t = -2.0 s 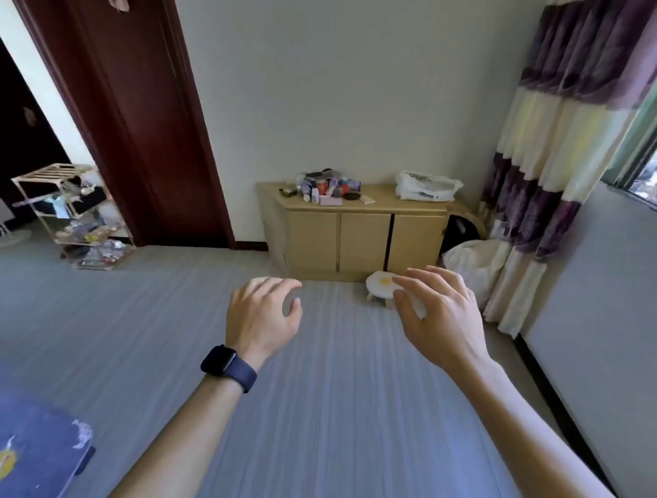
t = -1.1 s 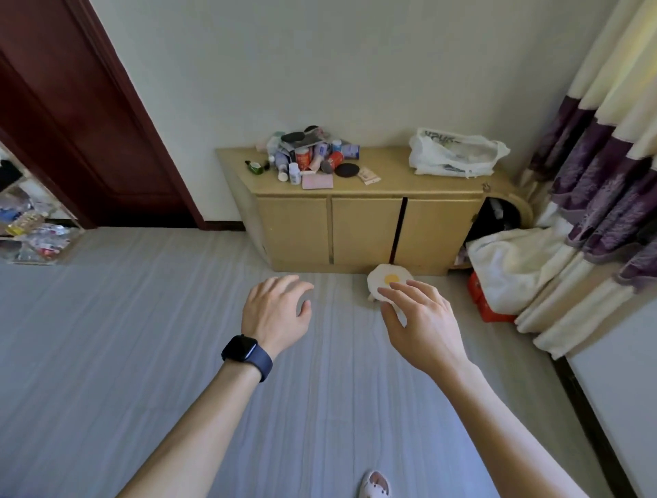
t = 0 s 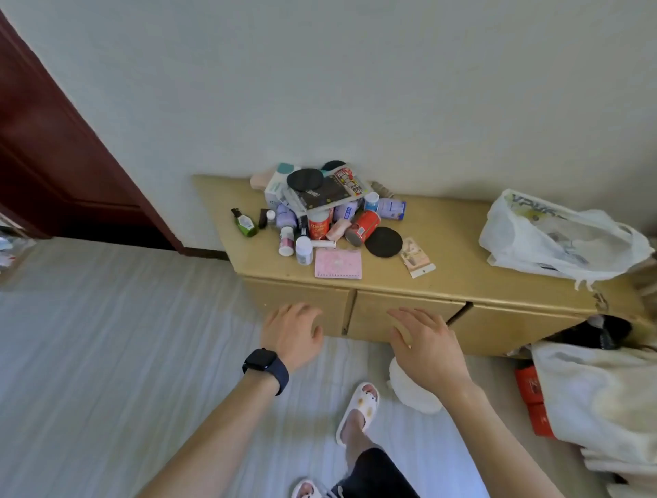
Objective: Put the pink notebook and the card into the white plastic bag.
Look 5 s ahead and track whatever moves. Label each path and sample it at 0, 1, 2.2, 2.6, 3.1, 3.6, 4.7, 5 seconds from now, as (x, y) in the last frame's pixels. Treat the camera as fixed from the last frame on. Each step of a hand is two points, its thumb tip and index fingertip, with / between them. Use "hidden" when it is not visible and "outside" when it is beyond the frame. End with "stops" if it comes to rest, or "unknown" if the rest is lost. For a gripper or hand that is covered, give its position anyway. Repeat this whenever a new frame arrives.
pink spiral notebook: (338, 264) (342, 275) (427, 244) (553, 212) (570, 245) (536, 276) stops
peach illustrated card pack: (415, 257) (408, 248) (532, 265) (619, 273) (652, 299) (616, 277) (500, 249) (500, 249)
white plastic bag: (563, 241) (563, 241) (563, 241) (563, 241) (563, 241) (566, 251) (533, 264) (533, 264)
left hand: (319, 324)/(322, 308) (335, 306)/(351, 269) (446, 230)/(439, 226) (576, 189)/(578, 184) (606, 216)/(608, 214) (535, 261)/(545, 260) (435, 264)/(424, 250) (377, 278)/(362, 264)
right hand: (396, 331)/(390, 310) (399, 253)/(419, 244) (533, 256)/(540, 259) (624, 263)/(629, 263) outside (631, 264)/(634, 268) (491, 254)/(482, 244) (420, 255)/(413, 247)

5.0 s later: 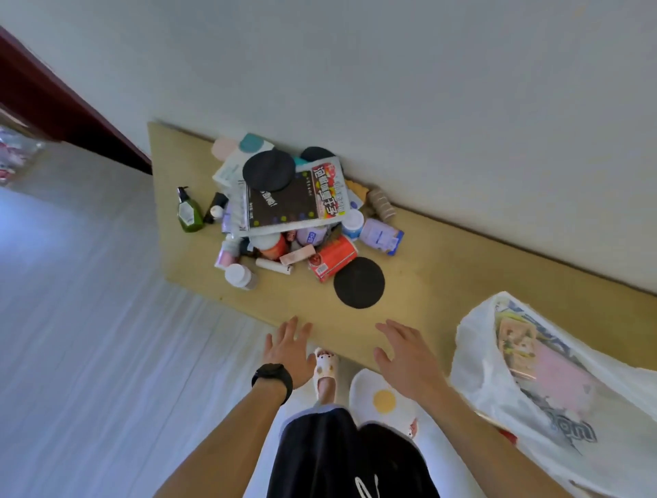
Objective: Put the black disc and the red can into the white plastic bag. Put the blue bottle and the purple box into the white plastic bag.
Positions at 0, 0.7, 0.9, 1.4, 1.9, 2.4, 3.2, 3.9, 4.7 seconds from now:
black round coaster: (359, 282) (358, 302) (369, 332) (433, 385) (532, 434) outside (645, 452) (570, 367) (570, 367)
red can with white lid: (333, 258) (333, 258) (339, 250) (356, 279) (443, 314) (595, 411) (565, 408) stops
left hand: (315, 350)/(308, 318) (318, 309)/(326, 275) (332, 285)/(334, 245) (357, 296)/(354, 256) (469, 337)/(448, 294) (625, 447)/(627, 393) (548, 411)/(557, 376) (487, 379)/(488, 333) (317, 353)/(312, 320)
right hand: (377, 346)/(378, 322) (357, 300)/(373, 303) (367, 328)/(376, 334) (431, 388)/(435, 392) (536, 437)/(544, 431) outside outside (620, 425)/(622, 403) (374, 252)/(376, 219)

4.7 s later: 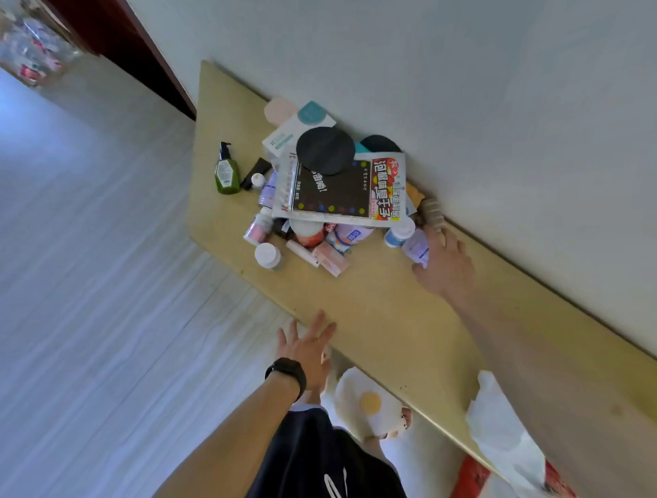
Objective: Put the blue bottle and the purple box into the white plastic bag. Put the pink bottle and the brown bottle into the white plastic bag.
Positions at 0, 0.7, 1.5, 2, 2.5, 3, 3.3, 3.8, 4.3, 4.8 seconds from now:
small blue bottle with white cap: (399, 232) (443, 291) (512, 384) (545, 402) (528, 398) stops
purple drink can: (417, 247) (424, 332) outside outside outside outside outside stops
brown hair claw clip: (432, 213) (432, 213) (432, 213) (432, 213) (432, 213) (432, 213) (432, 213) (432, 213) (436, 219) (418, 313)
left hand: (331, 356)/(332, 320) (403, 233)/(420, 225) (538, 421)/(519, 389) (562, 433)/(538, 400) (526, 443)/(532, 405) (552, 442)/(549, 391) (560, 446)/(542, 390) (390, 375)/(375, 336) (329, 341)/(328, 307) (335, 279)/(331, 254)
right hand: (417, 268)/(428, 233) (422, 347)/(451, 314) outside outside outside outside/(626, 493) outside (495, 404)/(487, 371) (427, 245)/(433, 215) (400, 319)/(414, 314)

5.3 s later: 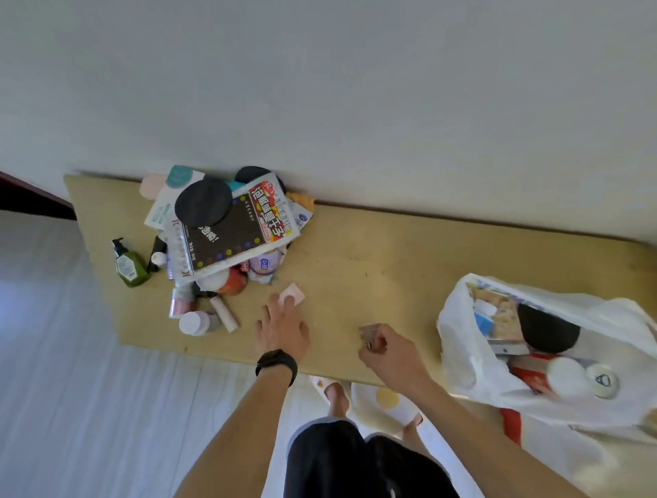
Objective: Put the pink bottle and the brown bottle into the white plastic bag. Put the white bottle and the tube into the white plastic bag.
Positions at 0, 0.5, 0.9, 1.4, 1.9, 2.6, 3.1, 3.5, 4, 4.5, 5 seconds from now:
small pink bottle: (291, 297) (358, 329) (513, 331) (497, 338) stops
brown hair claw clip: (373, 337) (528, 399) (607, 427) (600, 364) (553, 336) stops
white pill bottle: (198, 322) (198, 322) (198, 322) (198, 322) (198, 322) (198, 322) (198, 322) (198, 322) (230, 332) (372, 319) (509, 351)
slim white tube: (224, 313) (224, 313) (224, 313) (224, 313) (224, 313) (224, 313) (224, 313) (231, 313) (336, 323) (442, 381) (655, 466)
left hand: (301, 325)/(290, 304) (377, 336)/(365, 317) (557, 356)/(548, 315) (493, 392)/(492, 366) (500, 374)/(480, 326) (353, 406)/(329, 372) (264, 373)/(242, 344) (234, 363)/(215, 351) (234, 331)/(220, 324) (392, 327)/(368, 309) (557, 377)/(533, 329)
right hand: (362, 351)/(371, 348) (538, 407)/(563, 427) (637, 441)/outside (631, 379)/(648, 383) (579, 354)/(581, 328) (425, 415)/(405, 385) (262, 342)/(241, 329) (257, 335)/(246, 328) (336, 341)/(346, 342) (446, 407)/(440, 413) outside/(643, 497)

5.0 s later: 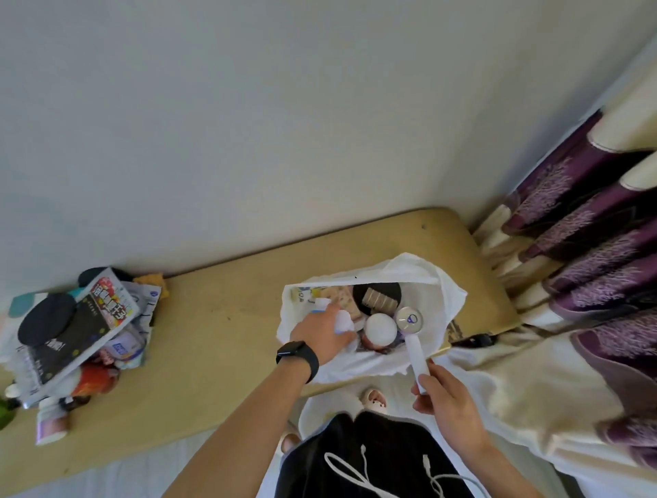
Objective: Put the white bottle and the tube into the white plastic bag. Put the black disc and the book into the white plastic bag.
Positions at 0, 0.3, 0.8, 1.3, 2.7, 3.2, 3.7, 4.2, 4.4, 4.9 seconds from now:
slim white tube: (418, 361) (418, 354) (328, 336) (319, 342) stops
black coaster with printed tan face: (47, 318) (47, 318) (47, 318) (47, 318) (47, 318) (41, 319) (48, 304) (110, 320) (224, 328) (353, 300)
flat black and white snack packet: (74, 337) (74, 337) (74, 337) (74, 337) (90, 325) (124, 330) (180, 344) (245, 358) (338, 376) (458, 387)
left hand: (355, 330)/(338, 302) (347, 335)/(333, 316) (307, 363)/(303, 343) (298, 372)/(294, 332) (105, 463)/(107, 430) (27, 349)/(13, 335) (35, 324)/(43, 307) (76, 322)/(84, 314) (202, 318)/(207, 312) (343, 313)/(348, 305)
right hand: (422, 381)/(418, 389) (421, 370)/(418, 381) (340, 333)/(340, 324) (364, 339)/(360, 322) (63, 350)/(71, 357) (92, 337)/(86, 341) (150, 350)/(144, 342) (239, 354)/(245, 370) (350, 370)/(355, 389) (508, 399)/(512, 423)

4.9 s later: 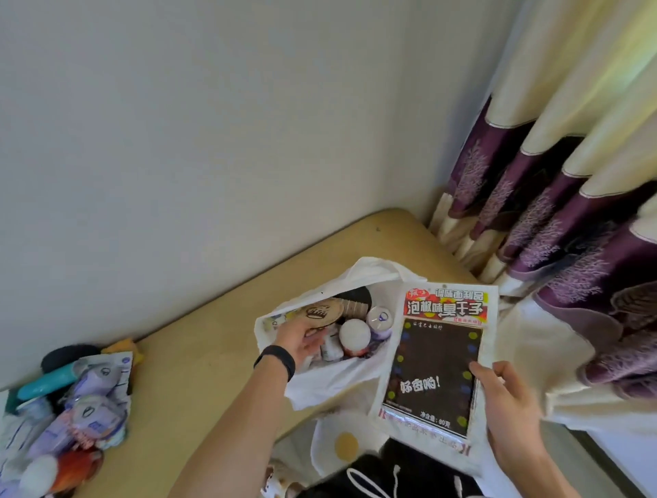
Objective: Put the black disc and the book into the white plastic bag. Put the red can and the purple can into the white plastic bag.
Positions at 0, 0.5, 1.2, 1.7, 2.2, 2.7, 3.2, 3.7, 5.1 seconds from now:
flat black and white snack packet: (436, 370) (371, 334) (348, 300) stops
red can with white lid: (60, 473) (60, 473) (60, 473) (60, 473) (60, 473) (60, 473) (71, 473) (170, 414) (320, 367)
purple drink can: (97, 418) (97, 418) (97, 418) (97, 418) (97, 415) (129, 416) (215, 436) (302, 401) (330, 328)
left hand: (315, 328)/(318, 319) (297, 390)/(291, 372) (280, 400)/(273, 362) outside outside outside (83, 463)/(52, 465) (167, 416)/(139, 404) (311, 367)/(299, 346)
right hand: (472, 365)/(481, 386) (395, 339)/(397, 328) (347, 349)/(342, 330) (211, 454)/(201, 442) (47, 449)/(74, 401) (82, 447)/(108, 414) (172, 454)/(199, 428) (292, 388)/(289, 392) (318, 342)/(325, 304)

